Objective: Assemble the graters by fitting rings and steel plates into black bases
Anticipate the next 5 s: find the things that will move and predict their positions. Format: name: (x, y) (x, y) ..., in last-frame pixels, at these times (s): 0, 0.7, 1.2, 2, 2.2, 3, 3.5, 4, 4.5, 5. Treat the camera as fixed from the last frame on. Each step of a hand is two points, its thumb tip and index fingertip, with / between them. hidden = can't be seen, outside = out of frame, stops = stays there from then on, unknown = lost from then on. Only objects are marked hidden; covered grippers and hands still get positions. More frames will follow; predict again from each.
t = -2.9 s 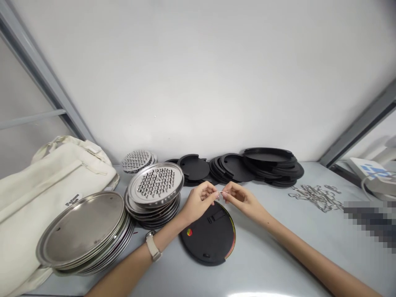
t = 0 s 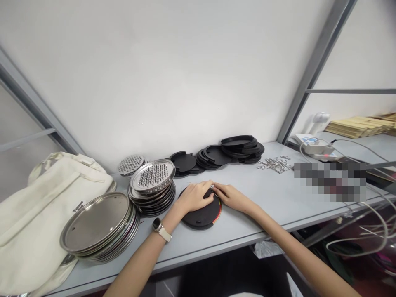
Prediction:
right hand: (215, 189)/(211, 194) (217, 192)/(216, 197) (216, 191)/(219, 199) (216, 192)/(218, 199) (216, 191)/(218, 199) (216, 192)/(213, 198) (216, 192)/(217, 199) (217, 195)/(218, 200) (217, 192)/(220, 199) (218, 191)/(220, 197)

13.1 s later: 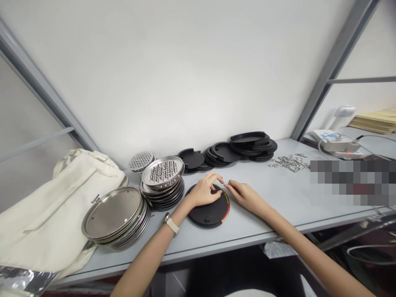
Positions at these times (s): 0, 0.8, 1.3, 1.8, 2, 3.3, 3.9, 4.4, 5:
right hand: (226, 186)/(233, 194) (226, 190)/(229, 199) (227, 194)/(230, 200) (227, 194)/(230, 202) (227, 195)/(230, 202) (226, 193)/(226, 196) (227, 192)/(226, 197) (226, 196)/(228, 198) (228, 196)/(228, 199)

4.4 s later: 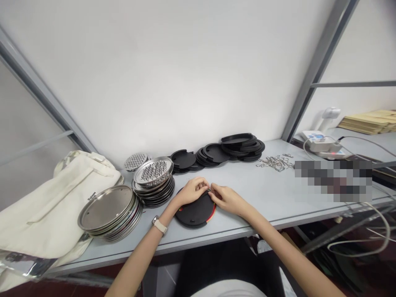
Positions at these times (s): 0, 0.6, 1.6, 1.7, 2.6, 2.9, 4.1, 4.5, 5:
left hand: (208, 187)/(209, 189) (206, 186)/(207, 189) (206, 187)/(208, 190) (207, 187)/(208, 190) (207, 195)/(208, 185) (207, 196)/(208, 184) (205, 195)/(209, 185) (207, 197)/(210, 186) (208, 196)/(209, 185)

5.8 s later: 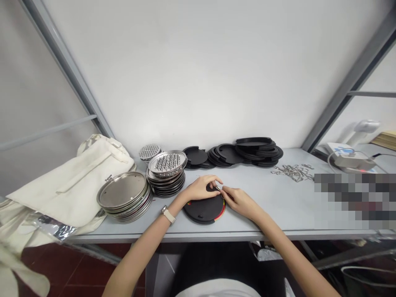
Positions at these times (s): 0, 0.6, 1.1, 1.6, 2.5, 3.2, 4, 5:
left hand: (220, 193)/(223, 185) (219, 193)/(223, 185) (217, 191)/(223, 185) (218, 195)/(223, 186) (218, 194)/(223, 185) (215, 188)/(221, 187) stops

